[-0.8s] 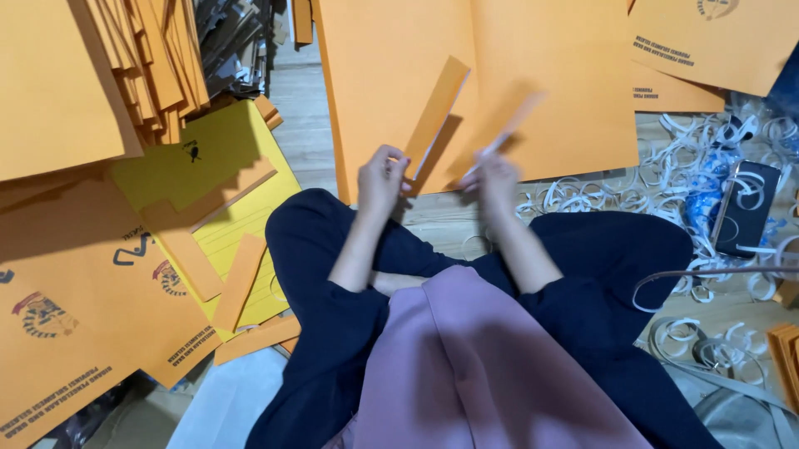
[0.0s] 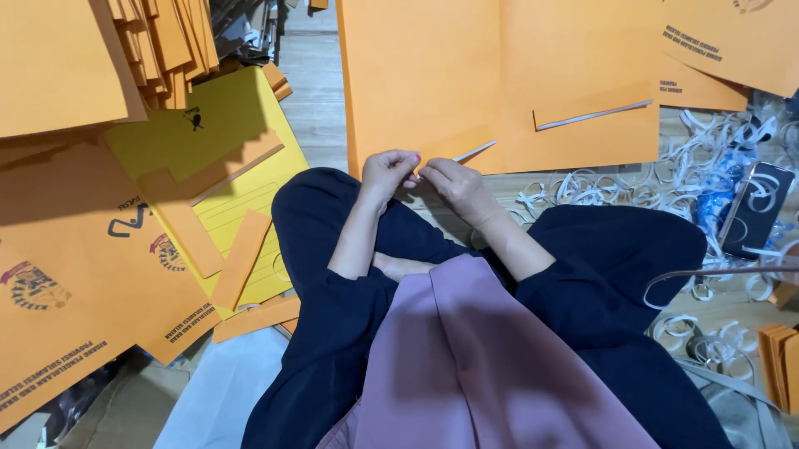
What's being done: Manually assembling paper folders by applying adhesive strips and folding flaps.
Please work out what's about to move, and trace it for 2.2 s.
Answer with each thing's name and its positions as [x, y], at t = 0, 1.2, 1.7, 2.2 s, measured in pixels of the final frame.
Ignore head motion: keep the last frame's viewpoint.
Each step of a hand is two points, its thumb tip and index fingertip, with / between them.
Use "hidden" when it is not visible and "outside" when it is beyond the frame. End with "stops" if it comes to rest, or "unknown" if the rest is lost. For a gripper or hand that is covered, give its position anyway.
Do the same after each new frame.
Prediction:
orange paper strip with adhesive tape: [457, 148] [425, 115] [434, 116] [454, 150]
left hand: [416, 158]/[416, 159] [385, 145]/[386, 144] [383, 130]/[380, 127] [386, 166]/[387, 154]
right hand: [427, 172]/[425, 169] [693, 146]/[734, 138] [489, 133]/[479, 128] [502, 153]/[513, 150]

